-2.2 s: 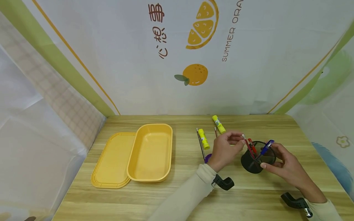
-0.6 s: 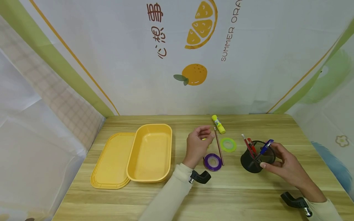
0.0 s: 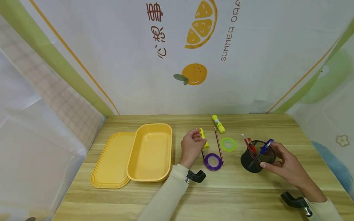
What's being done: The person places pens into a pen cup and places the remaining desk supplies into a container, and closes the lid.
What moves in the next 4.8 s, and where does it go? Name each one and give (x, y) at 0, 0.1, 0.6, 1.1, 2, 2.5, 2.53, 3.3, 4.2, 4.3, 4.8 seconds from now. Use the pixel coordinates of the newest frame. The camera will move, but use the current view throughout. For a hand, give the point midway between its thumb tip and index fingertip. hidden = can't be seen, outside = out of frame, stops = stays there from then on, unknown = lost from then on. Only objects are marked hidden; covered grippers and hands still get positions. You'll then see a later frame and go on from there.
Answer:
black pencil with white eraser: (201, 147) (201, 147) (201, 147) (200, 144) (199, 142) (199, 137) (199, 137) (201, 134) (209, 131) (210, 130) (219, 130)
left hand: (201, 135) (200, 136) (199, 141) (199, 143) (197, 142) (197, 139) (197, 138) (198, 132) (206, 127) (207, 127) (217, 127)

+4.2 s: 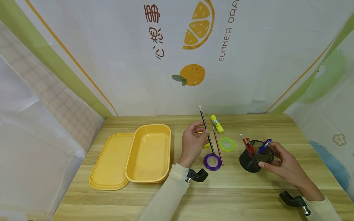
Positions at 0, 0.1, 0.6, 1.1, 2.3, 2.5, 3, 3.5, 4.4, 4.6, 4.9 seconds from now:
black pencil with white eraser: (207, 131) (208, 130) (217, 129) (229, 132) (247, 143) (247, 143) (249, 145) (248, 148) (249, 153) stops
left hand: (204, 127) (206, 127) (215, 127) (228, 131) (245, 140) (246, 142) (248, 146) (247, 146) (242, 144) (239, 144) (233, 141)

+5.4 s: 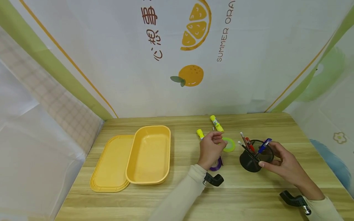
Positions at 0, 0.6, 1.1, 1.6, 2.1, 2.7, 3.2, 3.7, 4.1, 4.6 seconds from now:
red pencil with white eraser: (221, 160) (221, 160) (221, 160) (220, 147) (220, 148) (221, 148) (221, 148) (221, 144) stops
yellow glue stick: (217, 124) (217, 124) (217, 124) (217, 124) (217, 124) (217, 124) (223, 123) (231, 121) stops
left hand: (223, 138) (219, 141) (219, 142) (218, 144) (217, 146) (217, 146) (217, 143) (219, 141) (218, 140) (217, 137)

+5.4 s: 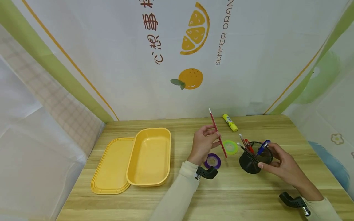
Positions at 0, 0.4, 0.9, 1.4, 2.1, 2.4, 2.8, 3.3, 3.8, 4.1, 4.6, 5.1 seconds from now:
red pencil with white eraser: (218, 133) (224, 131) (235, 133) (250, 145) (248, 144) (247, 143) (248, 146) (248, 147) (248, 152) stops
left hand: (216, 130) (221, 126) (234, 131) (249, 144) (247, 142) (245, 140) (247, 142) (246, 144) (245, 145) (243, 144) (241, 143) (240, 143)

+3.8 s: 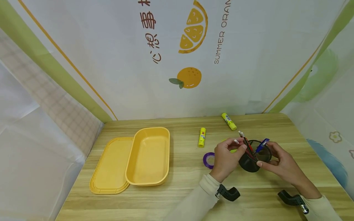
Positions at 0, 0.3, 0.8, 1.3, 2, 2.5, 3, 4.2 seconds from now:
left hand: (243, 144) (242, 143) (240, 142) (239, 142) (227, 139) (209, 139) (187, 140) (134, 147)
right hand: (258, 153) (258, 153) (258, 153) (258, 153) (263, 147) (270, 141) (257, 145) (217, 158)

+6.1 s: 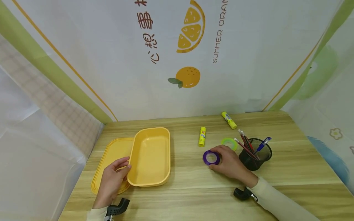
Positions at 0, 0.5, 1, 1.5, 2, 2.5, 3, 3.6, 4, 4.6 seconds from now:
purple tape roll: (211, 158) (211, 158) (211, 156) (207, 151) (194, 147) (180, 144) (168, 143) (154, 144) (149, 143) (147, 144)
right hand: (207, 159) (207, 158) (207, 157) (203, 152) (191, 148) (176, 144) (163, 143) (149, 144) (144, 144) (143, 144)

